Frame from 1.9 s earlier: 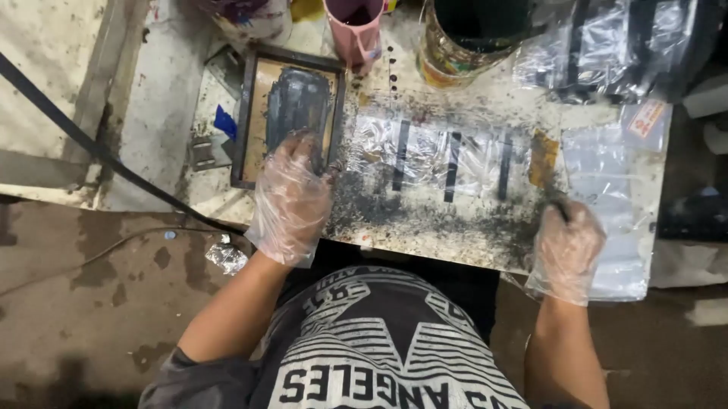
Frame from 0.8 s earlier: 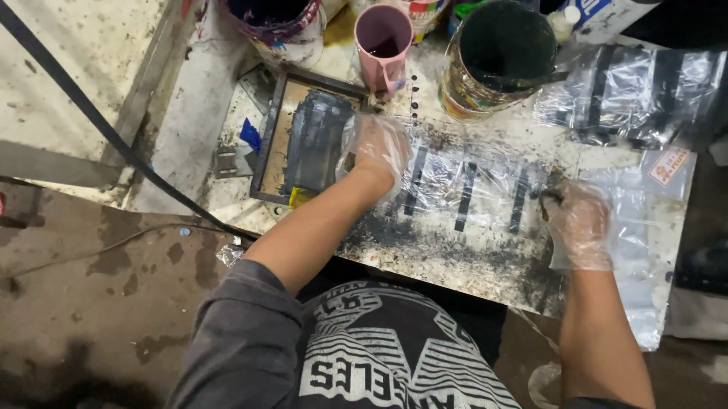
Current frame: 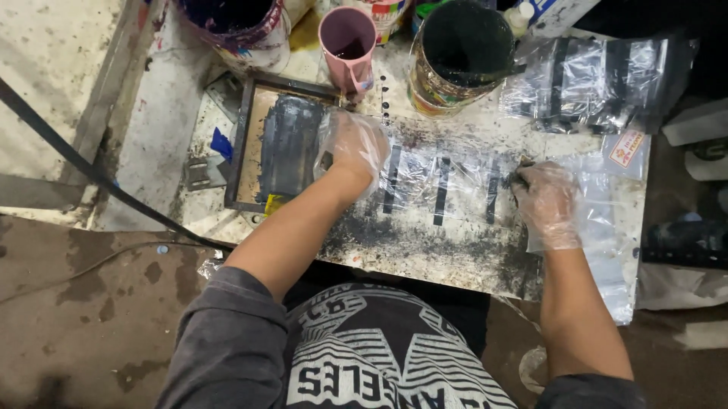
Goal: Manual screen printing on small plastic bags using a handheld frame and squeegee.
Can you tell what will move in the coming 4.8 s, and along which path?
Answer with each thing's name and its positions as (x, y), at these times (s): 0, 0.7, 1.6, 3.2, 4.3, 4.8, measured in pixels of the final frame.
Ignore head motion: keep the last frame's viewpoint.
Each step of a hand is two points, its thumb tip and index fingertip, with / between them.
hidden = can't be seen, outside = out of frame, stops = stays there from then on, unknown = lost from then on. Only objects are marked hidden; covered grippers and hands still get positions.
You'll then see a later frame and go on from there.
plastic bag strip with black stripes: (439, 185) (442, 183) (468, 175) (652, 66) (606, 79) (606, 79)
left hand: (370, 147)/(369, 148) (366, 145)/(367, 143) (372, 149)/(364, 151) (540, 82)/(564, 40) (404, 195)/(405, 190) (456, 202)/(448, 189)
right hand: (517, 186)/(521, 173) (528, 176)/(531, 173) (558, 172)/(574, 173) outside (536, 244)/(548, 229) (554, 244)/(565, 241)

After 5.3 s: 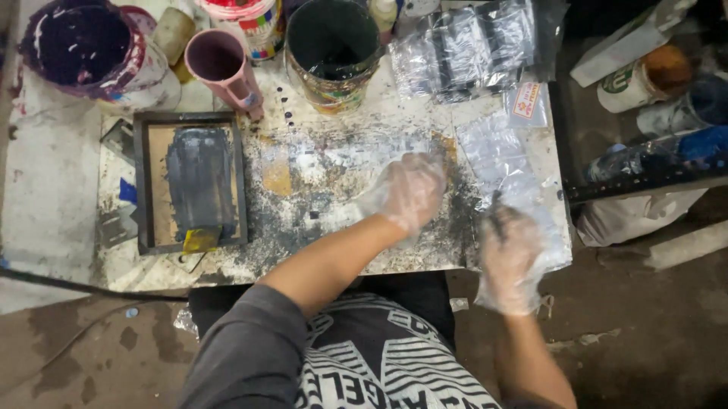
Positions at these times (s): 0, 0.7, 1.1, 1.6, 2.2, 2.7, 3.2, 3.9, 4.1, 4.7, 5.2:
blank clear plastic bag strip: (512, 184) (512, 184) (520, 190) (519, 194) (521, 194) (524, 195) (520, 191) (386, 179) (381, 178) (372, 174) (370, 164)
left hand: (437, 186)/(428, 179) (474, 150)/(465, 148) (471, 148)/(458, 157) (458, 148)/(459, 148) (454, 149)/(449, 143) (467, 152)/(469, 137) (456, 135)/(449, 133) (346, 182)/(342, 179) (338, 179)/(337, 178) (303, 184)/(307, 184) (284, 174)/(284, 177)
right hand: (482, 220)/(489, 213) (484, 241)/(482, 232) (479, 238)/(483, 231) (475, 236)/(471, 238) (479, 239)/(480, 232) (480, 245)/(481, 233) (481, 245)/(486, 237) (454, 233)/(460, 225) (417, 237)/(424, 230) (447, 165)/(456, 160) (452, 169)/(462, 171)

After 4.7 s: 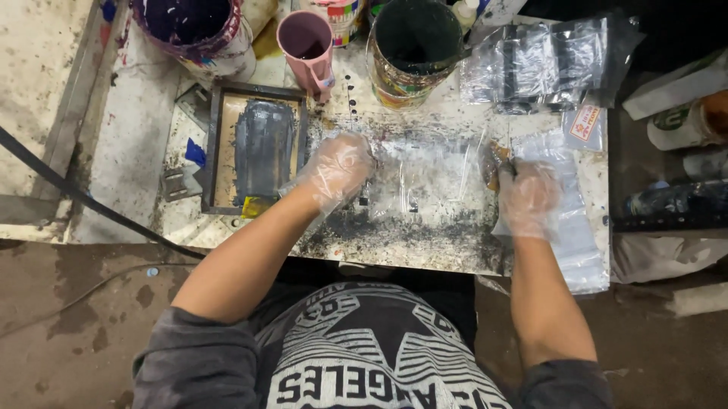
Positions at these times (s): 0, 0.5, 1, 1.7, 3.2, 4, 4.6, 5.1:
blank clear plastic bag strip: (427, 170) (422, 161) (428, 166) (421, 185) (410, 164) (415, 160) (413, 169) (408, 171)
left hand: (364, 169)/(366, 171) (341, 159)/(338, 161) (364, 163)/(364, 165) (368, 160)/(367, 169) (332, 152)/(329, 162) (336, 153)/(335, 159) (311, 128)/(305, 113) (322, 192)/(338, 184)
right hand: (501, 173)/(510, 169) (503, 178)/(513, 181) (485, 201)/(492, 197) (504, 193)/(480, 185) (474, 209)/(479, 210) (475, 211)/(480, 206) (489, 211)/(492, 197) (449, 228)/(465, 212)

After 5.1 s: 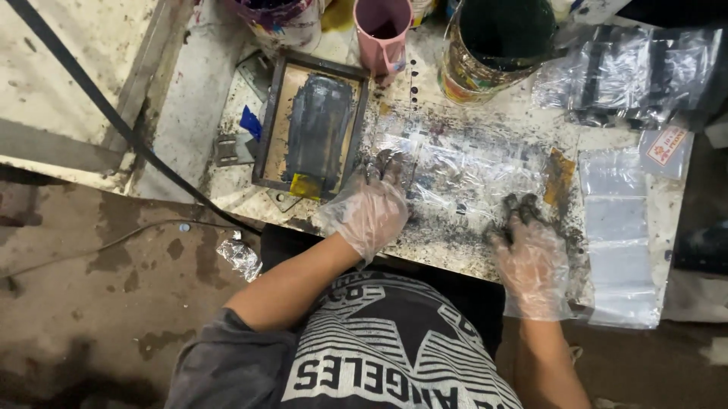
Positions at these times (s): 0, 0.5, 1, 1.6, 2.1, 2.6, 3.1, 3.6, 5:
wooden screen printing frame: (311, 125) (311, 125) (311, 125) (319, 128) (376, 172) (476, 195) (501, 193) (526, 197) (532, 197)
yellow squeegee: (306, 185) (306, 185) (306, 185) (306, 185) (361, 236) (456, 253) (489, 248) (512, 252) (517, 252)
blank clear plastic bag strip: (461, 173) (459, 172) (429, 170) stops
left hand: (366, 181)/(384, 175) (386, 189)/(382, 187) (328, 165)/(280, 171) (241, 163)/(243, 176) (326, 218)/(317, 217) (430, 239)/(420, 236) (451, 234)/(441, 233) (478, 237)/(466, 231) (466, 248)/(465, 231)
right hand: (493, 238)/(511, 224) (496, 247)/(517, 229) (543, 249)/(543, 243) (531, 249)/(535, 240) (541, 250)/(557, 244) (508, 266)/(520, 259) (530, 260)/(542, 255) (553, 264)/(561, 259) (556, 260)/(564, 254)

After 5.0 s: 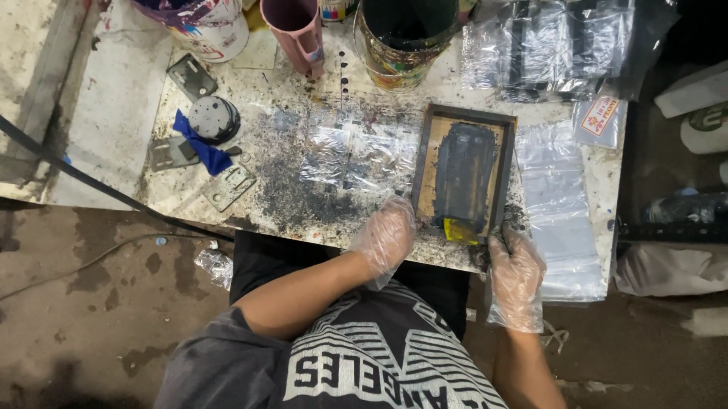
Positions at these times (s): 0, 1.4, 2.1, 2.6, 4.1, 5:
black ink bucket: (406, 34) (406, 34) (406, 34) (406, 34) (397, 20) (419, 43)
ink-coated stirring stick: hidden hidden hidden hidden (411, 33) (418, 50)
left hand: (406, 229)/(404, 213) (415, 216)/(419, 192) (413, 219)/(420, 187) (342, 179)/(362, 181) (379, 82)/(372, 79) (388, 92)/(389, 105)
right hand: (491, 233)/(499, 227) (492, 242)/(496, 227) (504, 234)/(511, 225) (523, 252)/(533, 244) (421, 24)/(426, 16) (442, 57)/(442, 51)

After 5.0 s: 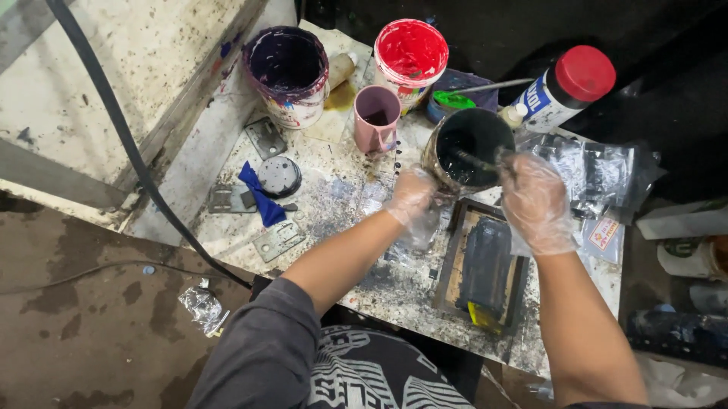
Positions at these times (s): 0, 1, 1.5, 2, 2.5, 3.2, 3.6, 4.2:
black ink bucket: (468, 151) (473, 173) (479, 171) (481, 163) (479, 155) (478, 138) stops
ink-coated stirring stick: (480, 164) (503, 190) (499, 201) (506, 204) (530, 206) (566, 244) (530, 278) (522, 276)
left hand: (432, 182)/(431, 193) (428, 199)/(433, 200) (432, 192)/(437, 199) (435, 189)/(438, 188) (436, 188)/(438, 177) (450, 160)/(452, 174) (432, 223)/(424, 210) (415, 244)/(408, 220)
right hand: (500, 173)/(500, 168) (514, 214)/(514, 213) (517, 214)/(519, 211) (546, 226)/(546, 226) (580, 236)/(585, 240) (613, 281)/(601, 280) (586, 320)/(582, 314) (573, 314)/(578, 313)

